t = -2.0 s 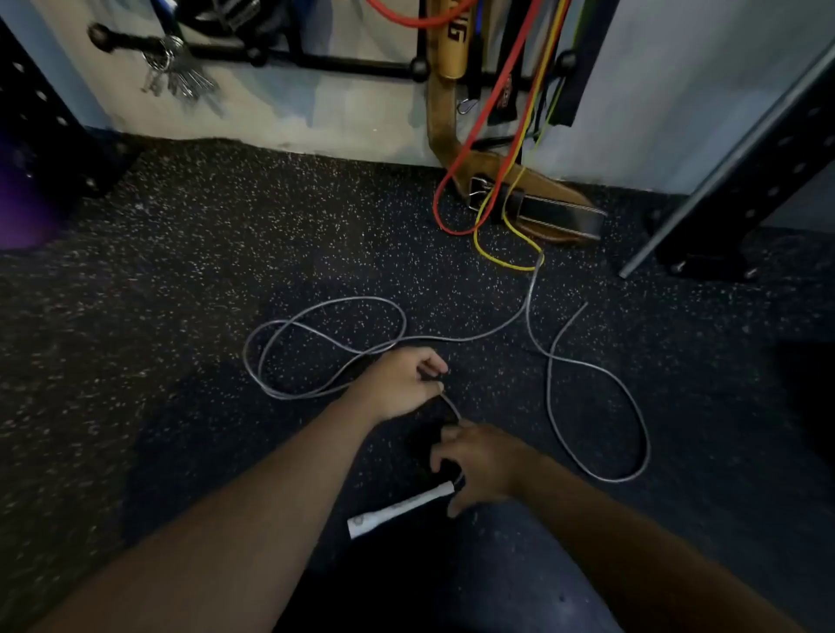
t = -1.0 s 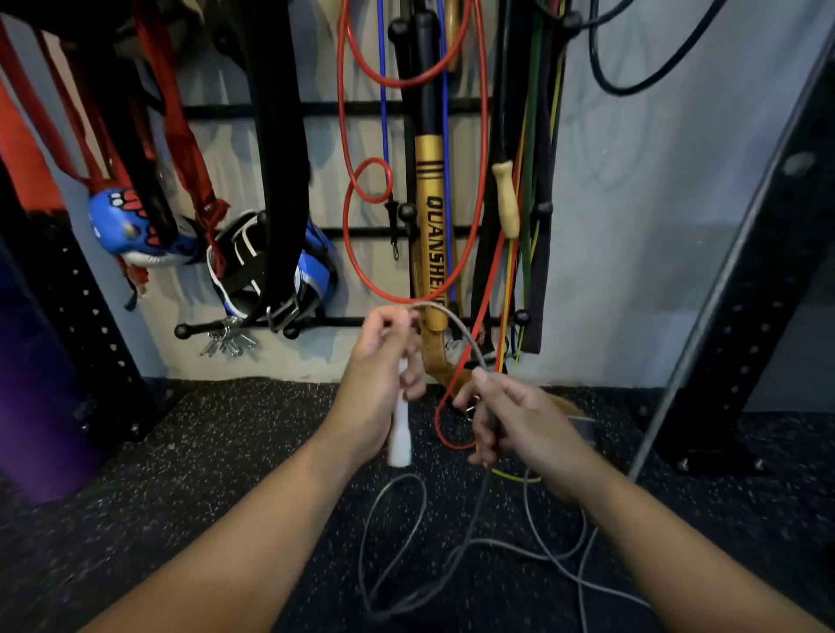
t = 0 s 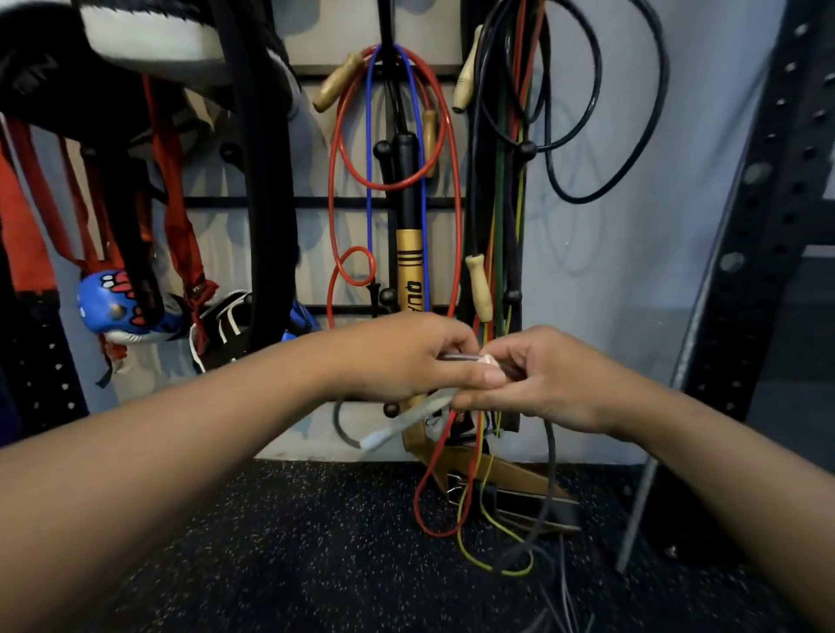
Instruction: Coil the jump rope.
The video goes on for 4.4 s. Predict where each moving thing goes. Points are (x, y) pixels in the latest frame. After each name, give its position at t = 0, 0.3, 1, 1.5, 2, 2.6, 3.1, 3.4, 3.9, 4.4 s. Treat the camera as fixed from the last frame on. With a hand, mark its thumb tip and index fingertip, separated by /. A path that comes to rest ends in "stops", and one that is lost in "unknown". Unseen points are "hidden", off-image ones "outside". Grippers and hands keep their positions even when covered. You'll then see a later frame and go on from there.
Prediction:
grey jump rope with white handle: (437, 402) (449, 384) (424, 343) (443, 353) (483, 338) (437, 307) (450, 290) (454, 300) (511, 337) (551, 384)
left hand: (504, 375)/(479, 375) (481, 333)/(476, 354) (338, 296)/(376, 302) (416, 274)/(414, 261) (480, 278)/(439, 326) (359, 227)/(390, 250) (380, 268)/(424, 280) (417, 291)/(461, 302) (457, 337)/(424, 318) (507, 319)/(510, 299)
right hand: (455, 407)/(489, 401) (495, 380)/(525, 396) (481, 345)/(454, 371) (465, 336)/(474, 352) (518, 322)/(579, 342) (502, 320)/(461, 344) (465, 309)/(452, 305) (474, 301)/(460, 299) (509, 285)/(501, 321) (494, 345)/(513, 341)

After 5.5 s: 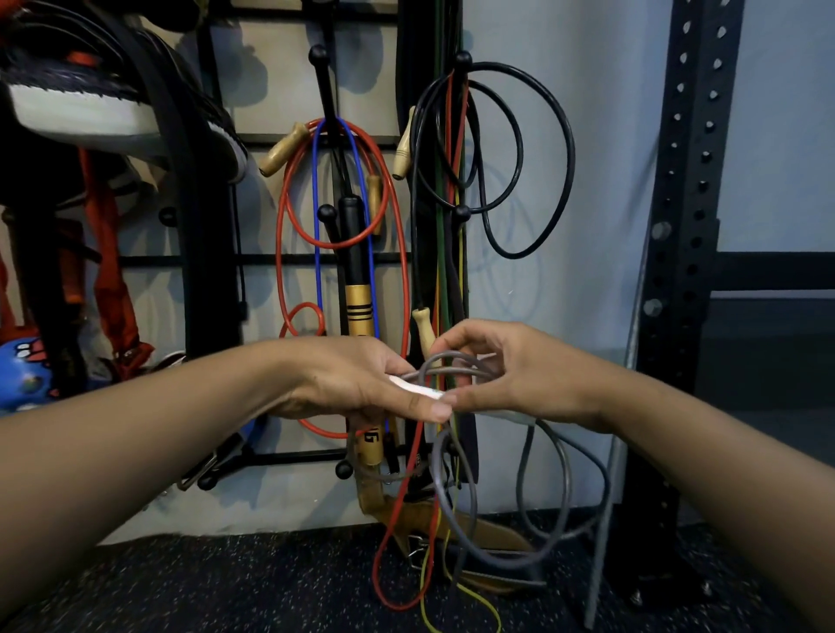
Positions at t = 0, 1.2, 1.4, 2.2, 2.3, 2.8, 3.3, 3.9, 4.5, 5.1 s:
grey jump rope with white handle: (483, 437) (445, 428) (441, 414) (424, 351) (418, 354) (394, 360) (410, 388) (397, 410) (392, 360) (402, 378)
left hand: (451, 410)/(430, 423) (441, 365)/(416, 403) (429, 364)/(401, 404) (391, 309)/(425, 342) (383, 307)/(419, 338) (357, 319)/(381, 320) (429, 353)/(422, 306) (447, 375)/(411, 387) (394, 313)/(396, 324) (375, 319)/(394, 338)
right hand: (441, 406)/(434, 371) (408, 392)/(412, 376) (433, 363)/(453, 383) (461, 327)/(443, 350) (443, 325)/(416, 349) (392, 341)/(380, 374) (400, 383)/(421, 376) (395, 396)/(411, 339) (457, 335)/(473, 292) (404, 359)/(401, 365)

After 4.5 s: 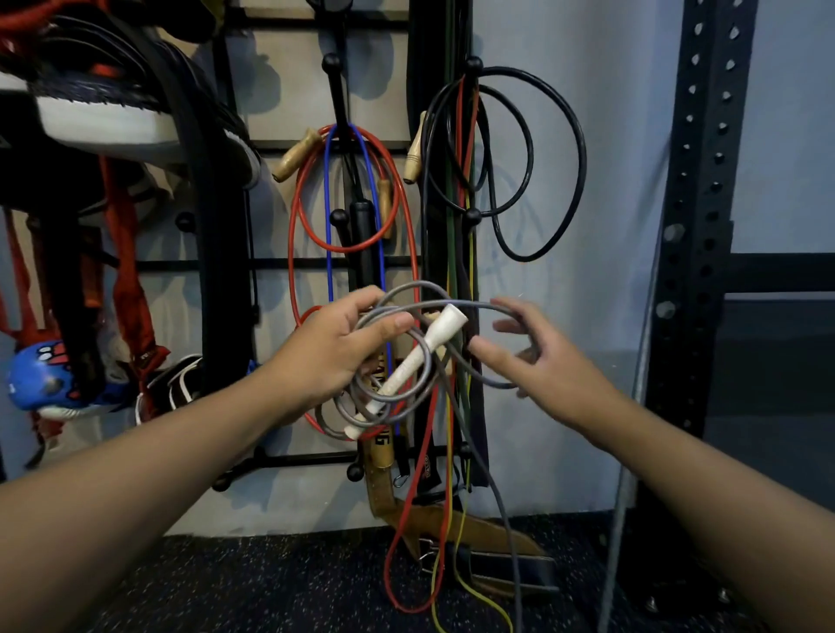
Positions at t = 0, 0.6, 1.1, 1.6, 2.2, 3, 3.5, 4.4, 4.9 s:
grey jump rope with white handle: (407, 363) (416, 380) (420, 418) (415, 448) (404, 440) (412, 370) (427, 308) (422, 332) (426, 376)
left hand: (409, 317)/(410, 327) (390, 322)/(408, 341) (421, 398)/(399, 291) (416, 417)/(437, 360) (415, 443)/(419, 425) (403, 333)/(405, 362) (393, 292)/(426, 321) (424, 336)/(453, 353) (459, 370)/(464, 273)
right hand: (472, 338)/(486, 295) (419, 362)/(415, 368) (413, 377)/(414, 385) (414, 417)/(421, 350) (407, 403)/(389, 316) (516, 316)/(510, 356) (431, 333)/(413, 349) (419, 360)/(416, 371) (427, 364)/(430, 363)

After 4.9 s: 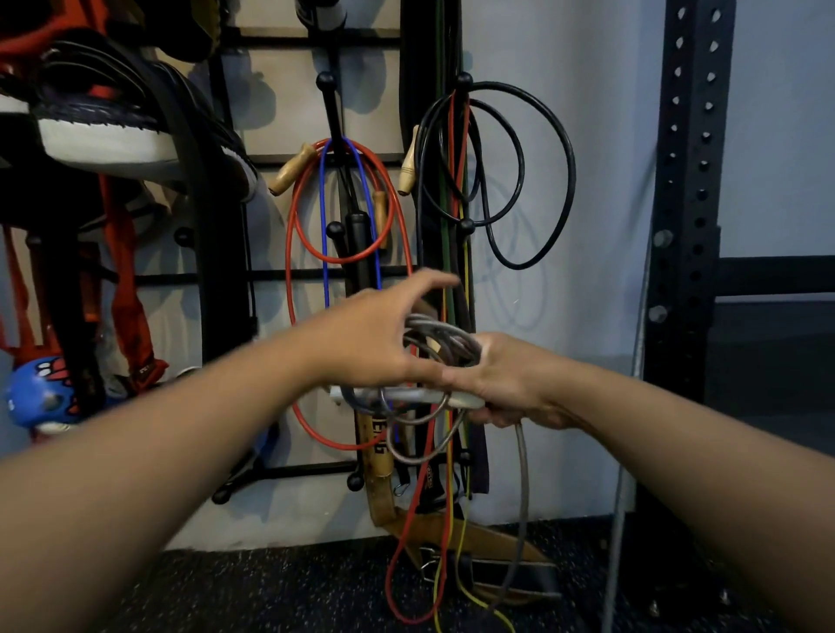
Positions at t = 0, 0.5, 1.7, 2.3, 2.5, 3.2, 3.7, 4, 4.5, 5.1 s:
grey jump rope with white handle: (424, 385) (418, 402) (415, 316) (405, 377) (407, 385) (429, 357) (405, 294) (391, 303) (406, 337) (405, 413)
left hand: (455, 379)/(459, 284) (461, 401)/(441, 383) (412, 314)/(420, 321) (441, 371)/(449, 311) (445, 379)/(438, 359) (415, 296)/(413, 331) (367, 276)/(402, 314) (352, 299)/(384, 304) (414, 347)/(415, 361) (455, 406)/(448, 379)
right hand: (425, 373)/(428, 372) (442, 374)/(452, 336) (432, 328)/(438, 345) (429, 349)/(445, 361) (433, 351)/(437, 352) (501, 333)/(495, 369) (426, 300)/(412, 328) (401, 318)/(405, 337) (430, 339)/(430, 360) (430, 365)/(440, 361)

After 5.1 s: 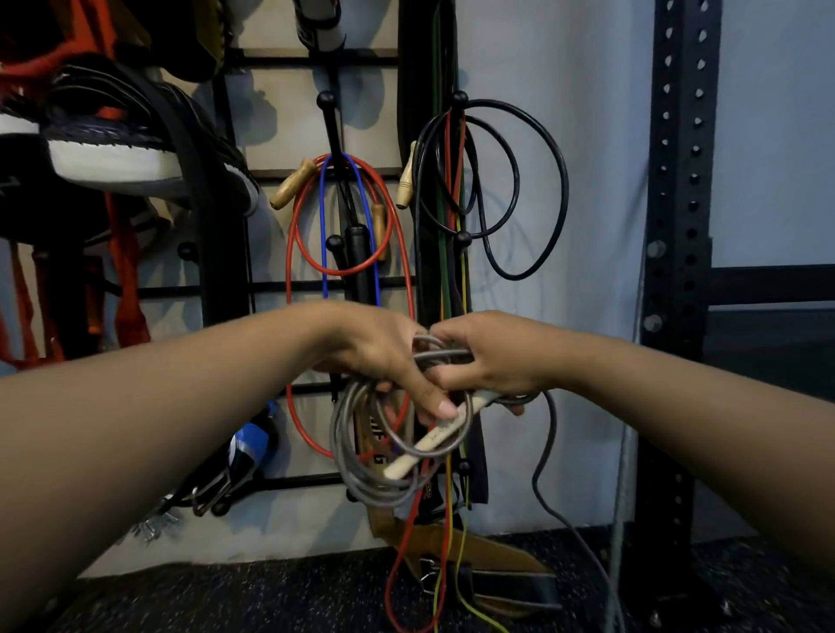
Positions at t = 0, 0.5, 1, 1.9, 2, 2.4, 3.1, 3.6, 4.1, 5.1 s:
grey jump rope with white handle: (402, 424) (401, 407) (409, 319) (411, 378) (402, 377) (397, 387) (388, 272) (402, 264) (414, 279) (434, 411)
left hand: (450, 417)/(444, 390) (443, 377)/(428, 377) (394, 278)/(377, 307) (426, 369)/(424, 254) (427, 371)/(437, 313) (439, 357)/(404, 368) (346, 248)/(372, 282) (371, 252)/(412, 288) (398, 298)/(425, 322) (421, 395)/(442, 363)
right hand: (426, 376)/(436, 373) (454, 292)/(463, 332) (439, 306)/(431, 336) (421, 352)/(432, 350) (421, 352)/(422, 340) (439, 362)/(434, 334) (421, 328)/(391, 337) (420, 300)/(419, 331) (419, 303)/(415, 328) (434, 382)/(446, 373)

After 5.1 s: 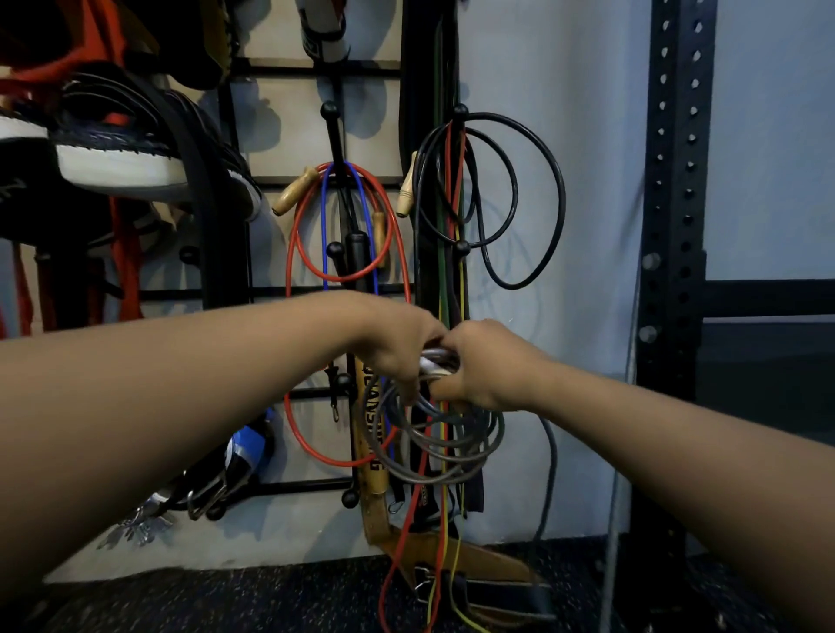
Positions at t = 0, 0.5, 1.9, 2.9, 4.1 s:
grey jump rope with white handle: (431, 418) (410, 420) (428, 288) (403, 394) (376, 341)
left hand: (418, 402)/(439, 371) (387, 400)/(375, 400) (418, 311)/(442, 321) (434, 406)/(435, 365) (364, 301)/(365, 340)
right hand: (431, 389)/(443, 381) (414, 379)/(441, 374) (417, 315)/(406, 334) (422, 362)/(430, 327) (414, 306)/(407, 310)

